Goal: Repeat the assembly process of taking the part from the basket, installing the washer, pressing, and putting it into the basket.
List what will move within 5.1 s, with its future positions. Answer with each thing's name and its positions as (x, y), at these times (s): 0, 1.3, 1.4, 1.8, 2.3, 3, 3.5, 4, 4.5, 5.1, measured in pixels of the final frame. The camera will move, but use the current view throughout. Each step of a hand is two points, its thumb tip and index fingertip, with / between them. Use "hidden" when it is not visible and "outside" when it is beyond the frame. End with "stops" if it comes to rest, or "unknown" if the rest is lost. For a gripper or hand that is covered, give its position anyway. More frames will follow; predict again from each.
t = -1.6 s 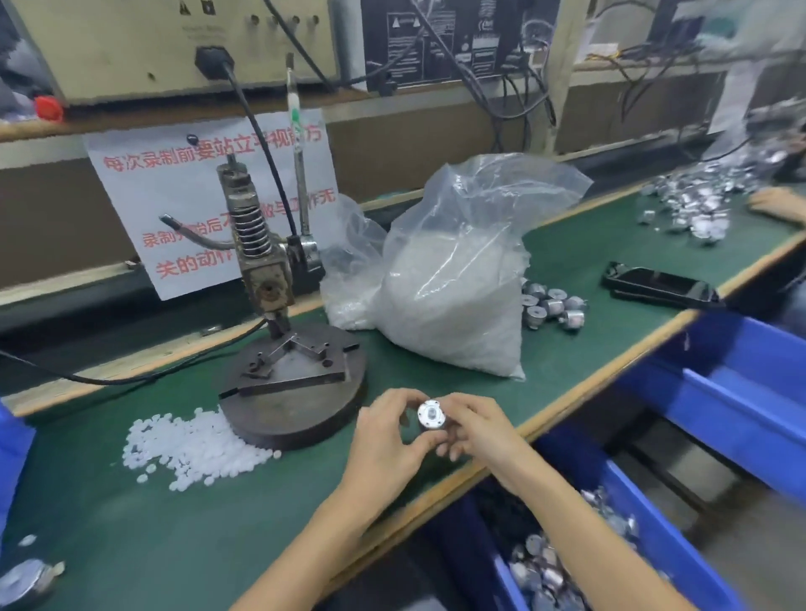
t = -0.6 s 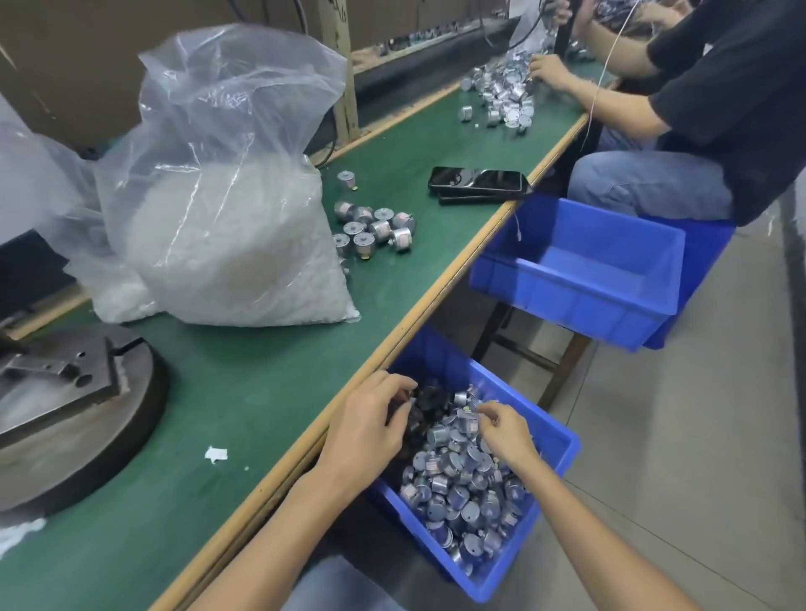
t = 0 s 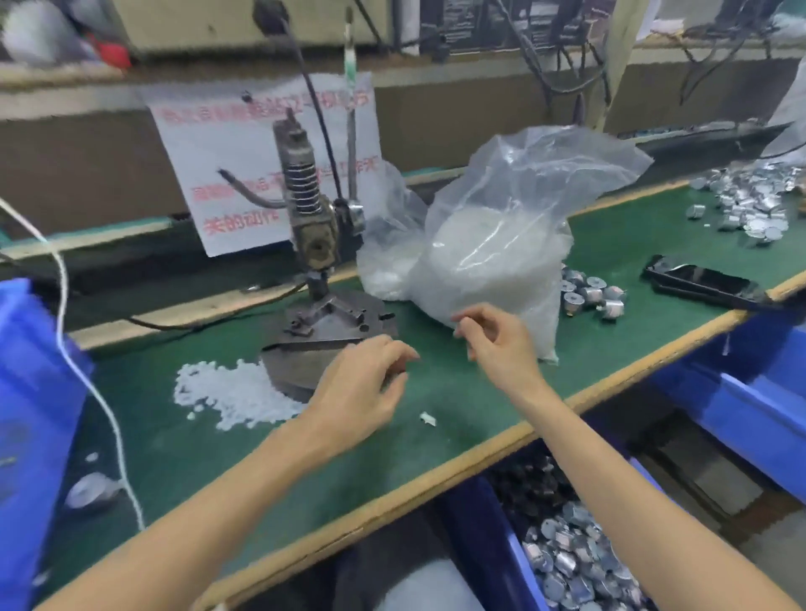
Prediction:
small silver motor: hidden outside outside (187, 342) (256, 416) (247, 425) (237, 431) (238, 434) (247, 417) (326, 318)
small white plastic washer: hidden hidden hidden hidden hidden (240, 447) (239, 443) (239, 438) (238, 434) (326, 313)
left hand: (404, 371)/(415, 355) outside outside (157, 367)/(163, 321) (193, 418)/(199, 417) (219, 443)/(222, 426) (227, 444)/(225, 422) (224, 449)/(227, 427) (243, 449)/(237, 415) (334, 312)/(323, 297)
right hand: (464, 323)/(449, 323) outside outside (168, 345)/(176, 350) (252, 423)/(246, 407) (252, 425)/(240, 409) (242, 439)/(230, 424) (244, 445)/(227, 430) (253, 416)/(242, 416) (330, 339)/(322, 332)

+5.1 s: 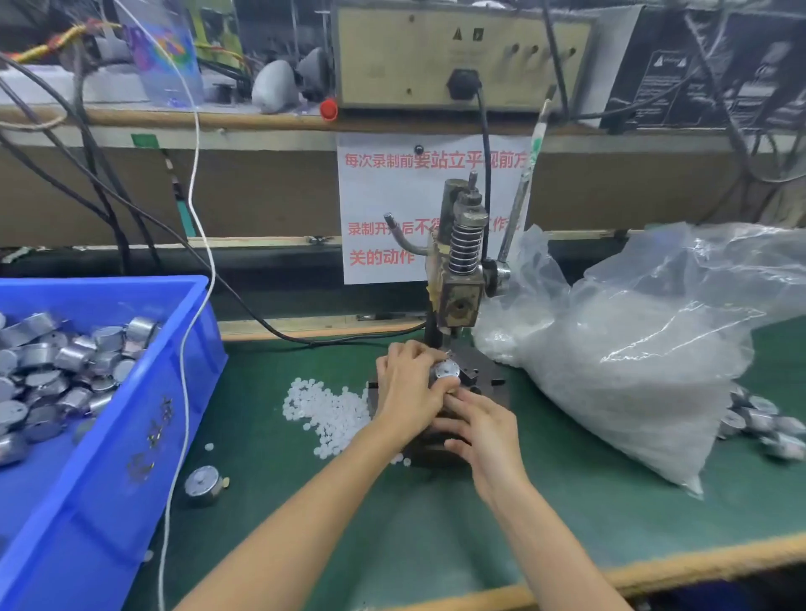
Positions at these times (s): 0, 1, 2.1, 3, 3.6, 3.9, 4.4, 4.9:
metal press lever with green tape: (526, 176) (578, 246) (521, 182) stops
small silver motor: (446, 373) (443, 364) (691, 580) outside hidden hidden hidden hidden
small white plastic washer: (447, 368) (445, 358) (694, 571) hidden hidden hidden hidden hidden
left hand: (455, 368)/(445, 349) (452, 360)/(440, 348) (704, 608)/(697, 565) outside (458, 452)/(444, 467) (111, 398)/(90, 410) outside (74, 351)/(55, 340)
right hand: (448, 398)/(441, 389) (558, 224)/(558, 250) (693, 565)/(679, 580) outside (484, 375)/(495, 415) (138, 373)/(175, 397) (20, 482)/(35, 484) (43, 324)/(70, 355)

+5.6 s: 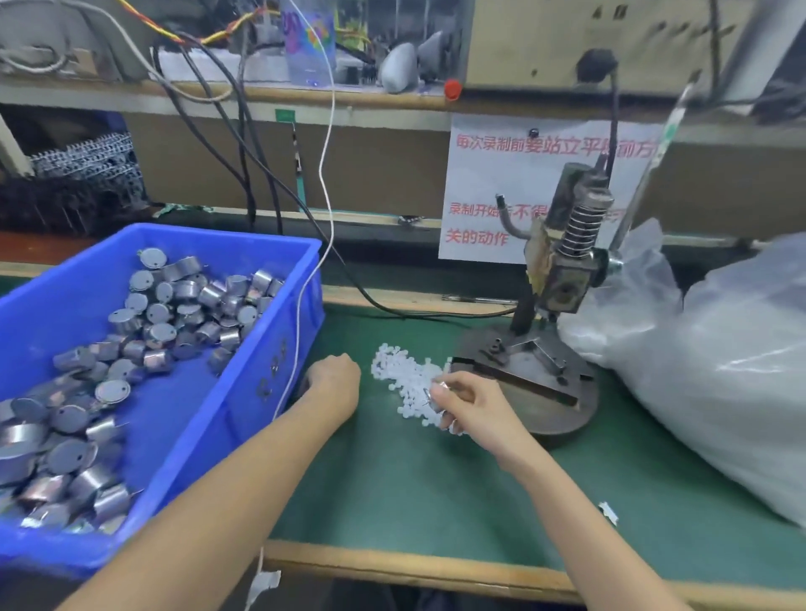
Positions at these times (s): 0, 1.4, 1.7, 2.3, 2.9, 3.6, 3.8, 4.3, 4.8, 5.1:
metal press lever with green tape: (654, 164) (654, 164) (654, 164) (654, 164) (654, 164) (726, 228) (722, 248) (677, 174) (645, 179) (645, 179)
small silver motor: (440, 394) (420, 432) (416, 434) (518, 371) (530, 350) (531, 351) (530, 352) (530, 351) (564, 407) (641, 496)
small white plastic washer: hidden hidden hidden (516, 366) (533, 345) (532, 346) (532, 347) (532, 346) (567, 405) (645, 493)
left hand: (326, 388)/(336, 378) (423, 457)/(417, 411) (400, 456)/(412, 406) (535, 364)/(519, 364) (542, 353)/(531, 334) (545, 350)/(528, 334) (544, 351)/(528, 335) (543, 350)/(529, 335) (575, 425)/(570, 398) (657, 521)/(656, 492)
right hand: (430, 386)/(429, 384) (414, 442)/(413, 428) (415, 446)/(410, 430) (538, 372)/(528, 375) (557, 362)/(546, 342) (682, 218)/(705, 230) (676, 237)/(700, 243) (653, 175)/(653, 165) (575, 399)/(559, 405) (639, 476)/(616, 484)

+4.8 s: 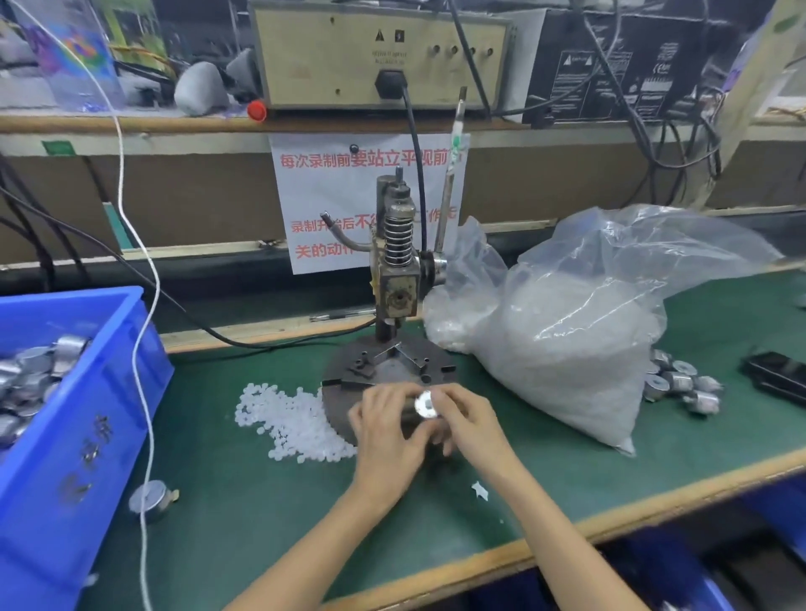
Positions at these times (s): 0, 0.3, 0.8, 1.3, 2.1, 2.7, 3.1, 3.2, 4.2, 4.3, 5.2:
small silver motor: (426, 406) (499, 468) (654, 560) outside hidden hidden hidden hidden hidden hidden hidden
small silver motor: hidden hidden hidden hidden hidden hidden hidden hidden hidden outside (293, 440)
small white plastic washer: (428, 403) (501, 464) (656, 554) hidden hidden hidden hidden hidden hidden hidden hidden
left hand: (438, 420)/(428, 395) (512, 487)/(505, 462) (650, 573)/(652, 548) outside (429, 449)/(438, 457) outside outside outside outside outside (263, 436)/(262, 429)
right hand: (434, 395)/(421, 405) (498, 449)/(481, 463) (649, 538)/(620, 541) outside (476, 399)/(466, 396) outside outside outside outside outside (287, 442)/(281, 432)

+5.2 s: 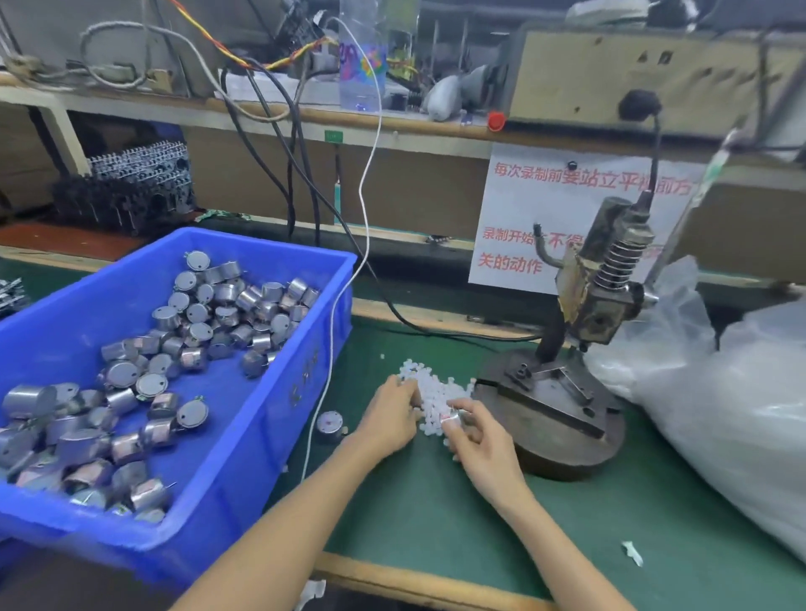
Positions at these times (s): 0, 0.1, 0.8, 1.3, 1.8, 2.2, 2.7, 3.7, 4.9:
metal press lever with green tape: (695, 202) (695, 202) (695, 202) (695, 202) (695, 202) (695, 202) (695, 202) (760, 242) (693, 205)
small silver motor: (451, 422) (454, 423) (451, 454) (447, 452) (438, 456) (459, 450) (559, 396) (557, 379) (581, 450)
small white plastic washer: hidden hidden (438, 468) (438, 468) (442, 472) (446, 475) (563, 393) (560, 374) (587, 445)
left hand: (416, 408)/(415, 402) (416, 408)/(414, 407) (441, 480)/(434, 441) (451, 494)/(451, 433) (441, 489)/(438, 449) (443, 483)/(463, 435) (568, 408)/(569, 387) (578, 385)/(555, 366) (587, 465)/(578, 440)
right hand: (444, 422)/(443, 411) (447, 424)/(450, 411) (447, 455)/(447, 448) (442, 459)/(439, 446) (439, 465)/(430, 452) (446, 448)/(448, 441) (574, 386)/(563, 397) (711, 227)/(722, 256) (572, 435)/(570, 430)

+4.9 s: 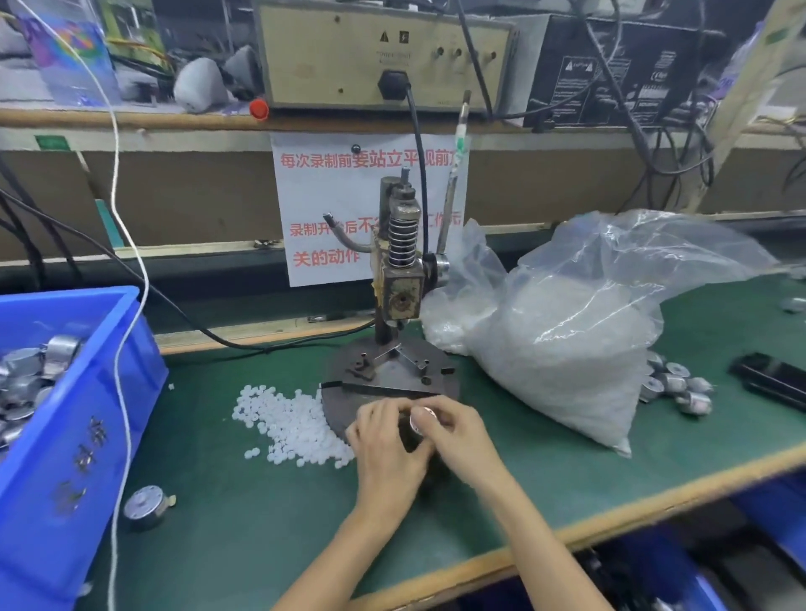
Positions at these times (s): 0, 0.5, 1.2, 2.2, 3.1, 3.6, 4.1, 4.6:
small silver motor: hidden hidden hidden hidden hidden (247, 405) (317, 454) (314, 465)
left hand: (431, 432)/(417, 413) (483, 494)/(472, 503) (655, 596)/(631, 589) (258, 435)/(224, 460) outside (204, 439)/(214, 401) (262, 441)/(261, 447) (307, 476)/(303, 477)
right hand: (412, 410)/(407, 407) (647, 545)/(649, 577) outside (301, 376)/(340, 402) outside (216, 414)/(226, 405) (308, 457)/(313, 443) (313, 465)/(312, 449)

